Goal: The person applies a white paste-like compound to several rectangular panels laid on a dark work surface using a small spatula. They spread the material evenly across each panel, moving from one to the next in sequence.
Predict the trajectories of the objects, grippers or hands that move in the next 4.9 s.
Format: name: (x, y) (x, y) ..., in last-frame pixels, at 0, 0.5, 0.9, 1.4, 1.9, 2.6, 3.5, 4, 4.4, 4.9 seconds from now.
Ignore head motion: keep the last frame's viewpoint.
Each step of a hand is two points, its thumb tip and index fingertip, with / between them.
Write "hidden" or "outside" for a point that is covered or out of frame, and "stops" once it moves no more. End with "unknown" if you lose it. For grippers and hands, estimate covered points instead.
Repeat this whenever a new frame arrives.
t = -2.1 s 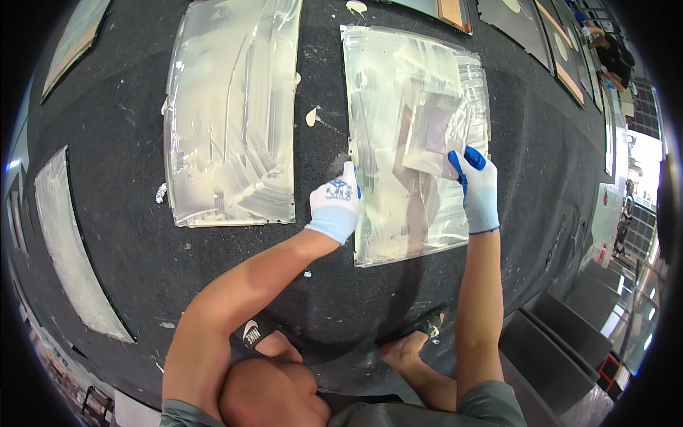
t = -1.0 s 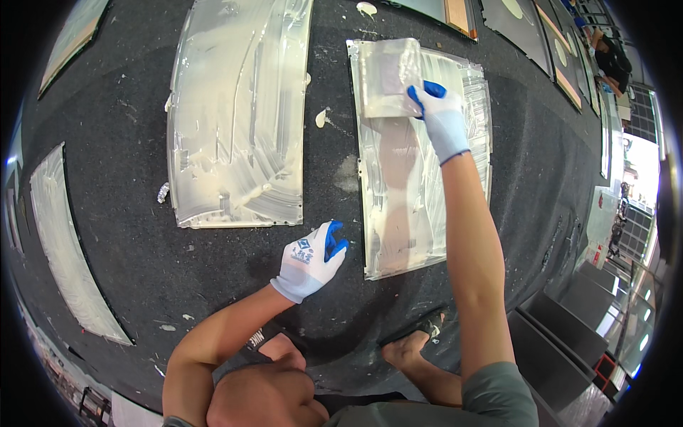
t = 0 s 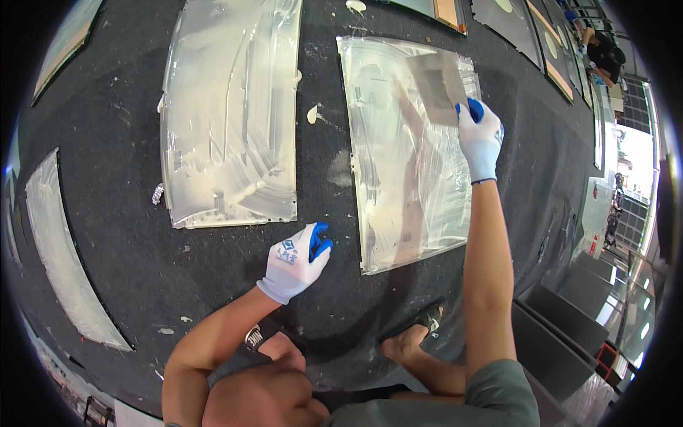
flat metal spatula: (446, 85) (404, 172) (408, 83) (410, 211) (400, 150) (472, 72) (470, 73) (444, 72) (478, 80) (451, 78)
left hand: (327, 247)/(323, 230) (299, 259)/(297, 239) (247, 267)/(244, 252) (248, 259)/(256, 248) (247, 263)/(255, 250) (228, 266)/(233, 257) (243, 253)/(239, 270) (235, 246)/(230, 264) (239, 246)/(233, 264) (249, 250)/(238, 262)
right hand: (459, 105)/(460, 102) (429, 188)/(425, 176) (441, 86)/(438, 78) (439, 226)/(431, 215) (424, 168)/(428, 166) (482, 86)/(484, 89) (481, 66)/(479, 60) (465, 88)/(458, 79) (488, 104)/(483, 99) (453, 98)/(455, 99)

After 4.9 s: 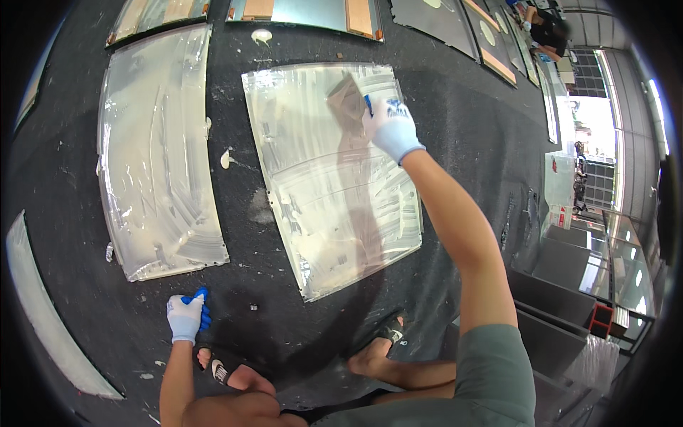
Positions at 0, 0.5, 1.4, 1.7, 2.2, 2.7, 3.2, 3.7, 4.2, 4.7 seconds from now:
flat metal spatula: (369, 90) (340, 157) (384, 172) (372, 159) (357, 92) outside outside outside outside outside
left hand: (200, 292)/(193, 304) (202, 287)/(206, 304) outside outside (535, 382)/(540, 376) (470, 267)/(456, 262) (427, 72)/(414, 67) (415, 68)/(405, 69) (421, 76)/(410, 72) (419, 82)/(411, 79)
right hand: (373, 110)/(376, 109) (363, 178)/(367, 173) (388, 188)/(386, 189) (377, 170)/(376, 175) (373, 106)/(367, 108) outside outside outside/(313, 2) outside outside

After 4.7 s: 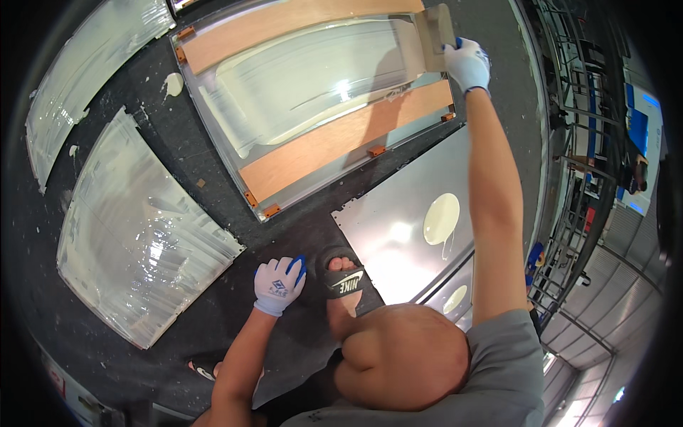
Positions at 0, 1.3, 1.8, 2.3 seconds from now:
flat metal spatula: (438, 34) (438, 36) (407, 44) (434, 31)
right hand: (443, 47)/(448, 50) (446, 49)/(448, 53) (404, 64)/(408, 68) (438, 48)/(439, 50)

